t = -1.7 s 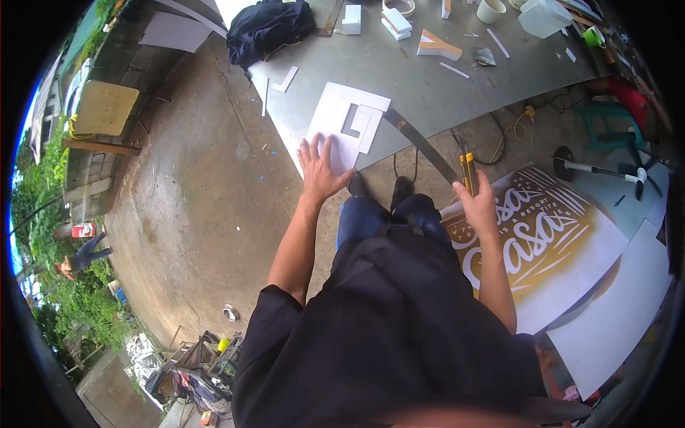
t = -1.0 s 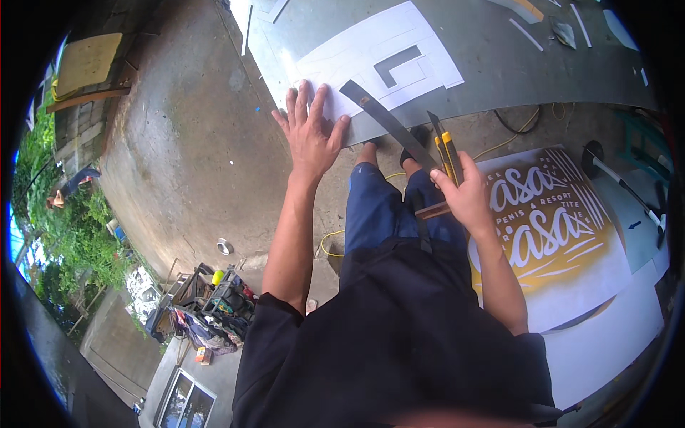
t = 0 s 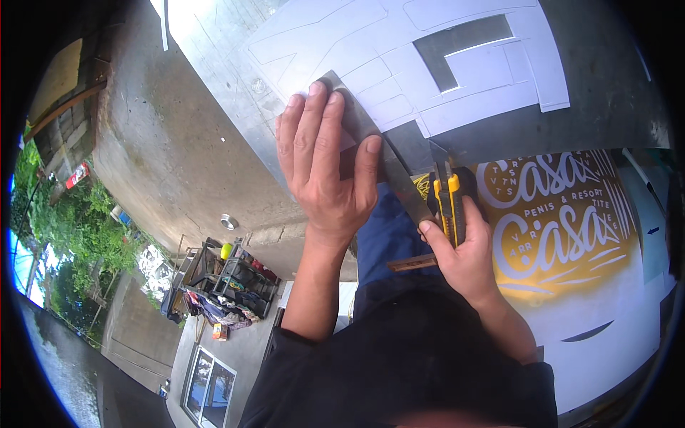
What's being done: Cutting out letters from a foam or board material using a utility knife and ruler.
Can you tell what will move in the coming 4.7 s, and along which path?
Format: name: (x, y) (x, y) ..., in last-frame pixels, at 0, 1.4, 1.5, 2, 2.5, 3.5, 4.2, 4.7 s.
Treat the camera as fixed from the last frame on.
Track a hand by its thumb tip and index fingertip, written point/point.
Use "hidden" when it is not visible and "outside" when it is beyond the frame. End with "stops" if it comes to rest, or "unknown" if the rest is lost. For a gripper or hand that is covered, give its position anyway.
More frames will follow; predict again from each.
metal try-square ruler: (390, 166) (388, 150) (387, 150) (387, 148) (395, 153) (386, 147) stops
yellow and black utility knife: (449, 203) (462, 214) (462, 213) stops

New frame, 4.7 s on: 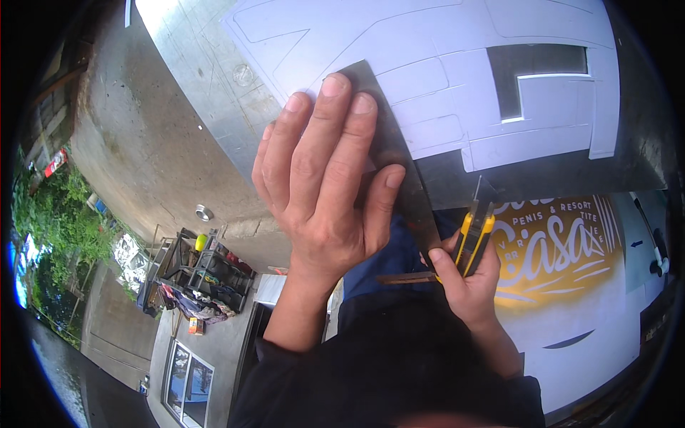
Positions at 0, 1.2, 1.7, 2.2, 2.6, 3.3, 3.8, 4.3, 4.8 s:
yellow and black utility knife: (474, 235) (473, 230) (470, 240) (470, 240) (472, 238) (471, 234) (444, 238) (437, 203) (434, 196)
left hand: (392, 159)/(359, 97) (394, 158)/(371, 98) (389, 160)/(355, 96) (392, 162)/(362, 97) (392, 160)/(356, 94) (390, 157)/(363, 96) (389, 159)/(368, 95) stops
right hand: (433, 250)/(449, 236) (437, 244)/(450, 238) (431, 250)/(447, 239) (430, 251)/(447, 232) (431, 250)/(448, 237) (437, 247)/(450, 242) (438, 270)/(474, 220) (444, 243)/(446, 191) (441, 237)/(441, 188)

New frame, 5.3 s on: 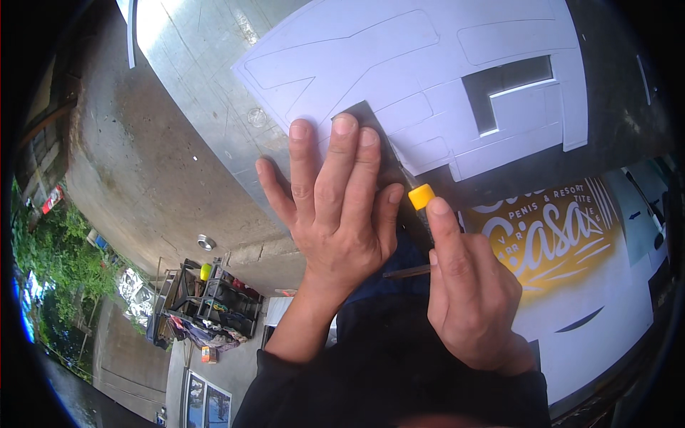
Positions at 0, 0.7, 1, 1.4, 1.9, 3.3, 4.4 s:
right hand: (445, 254)/(437, 202) (446, 267)/(430, 203) (448, 268)/(432, 206) (450, 267)/(433, 207) (450, 269)/(435, 210) (445, 256)/(435, 200) (445, 271)/(430, 206)

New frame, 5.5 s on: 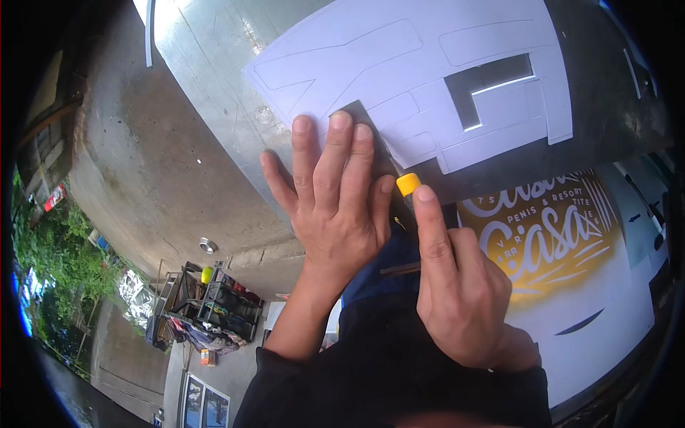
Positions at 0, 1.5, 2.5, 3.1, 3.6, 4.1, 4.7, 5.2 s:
yellow and black utility knife: (409, 188) (417, 184) (393, 176) (401, 179) (429, 194) (413, 182) (412, 182) (401, 177)
right hand: (433, 248)/(418, 190) (440, 249)/(430, 189) (421, 266)/(407, 181) (431, 272)/(417, 185) (459, 274)/(445, 200) (439, 248)/(427, 189) (437, 250)/(425, 190) (433, 262)/(413, 186)

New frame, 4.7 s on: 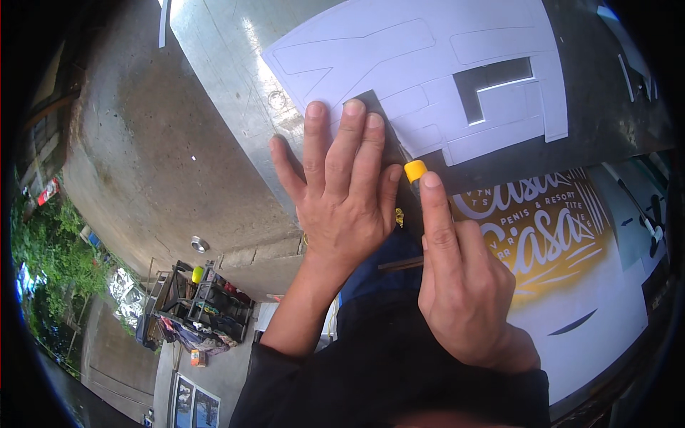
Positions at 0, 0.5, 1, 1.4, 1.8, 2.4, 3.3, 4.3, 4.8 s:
white foam board with letter outlines: (428, 82) (428, 82) (428, 82) (428, 82) (428, 82) (428, 82) (424, 60) (424, 78) (449, 97)
metal try-square ruler: (396, 163) (393, 159) (395, 159) (397, 160) (390, 157) (401, 189) (525, 179) (546, 158) (445, 172)
yellow and black utility knife: (416, 174) (407, 168) (414, 172) (411, 173) (406, 170) (474, 229) (565, 241) (586, 223) (507, 213)
right hand: (440, 241)/(430, 181) (436, 252)/(420, 176) (447, 262)/(429, 177) (443, 266)/(426, 176) (432, 257)/(422, 173) (453, 237)/(471, 230) (531, 245)/(545, 227) (549, 232)/(560, 215) (480, 238)/(486, 215)

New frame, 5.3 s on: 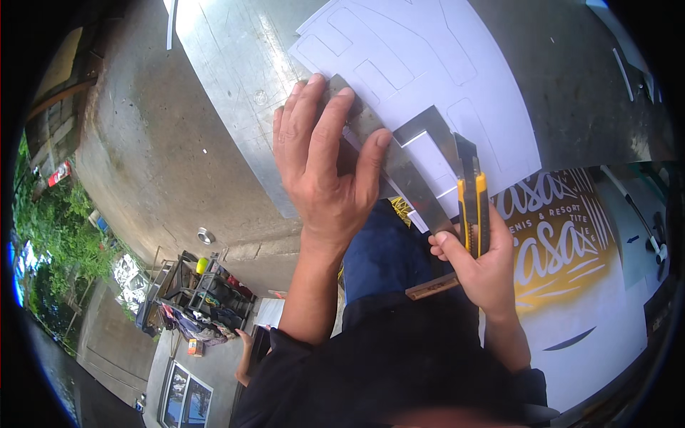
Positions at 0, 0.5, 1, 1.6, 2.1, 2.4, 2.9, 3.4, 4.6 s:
metal try-square ruler: (401, 171) (403, 164) (405, 162) (398, 164) (400, 153) (402, 153) (407, 164) (400, 156) (397, 154)
yellow and black utility knife: (473, 205) (477, 206) (481, 228) (477, 226) (494, 220) (495, 221) (494, 222) (491, 225) (499, 215)
right hand: (444, 232)/(449, 204) (445, 228)/(456, 221) (451, 235)/(467, 228) (442, 236)/(458, 231) (448, 233)/(465, 225) (447, 233)/(464, 226) (452, 238)/(464, 232) (449, 241)/(462, 231) (454, 233)/(470, 224)

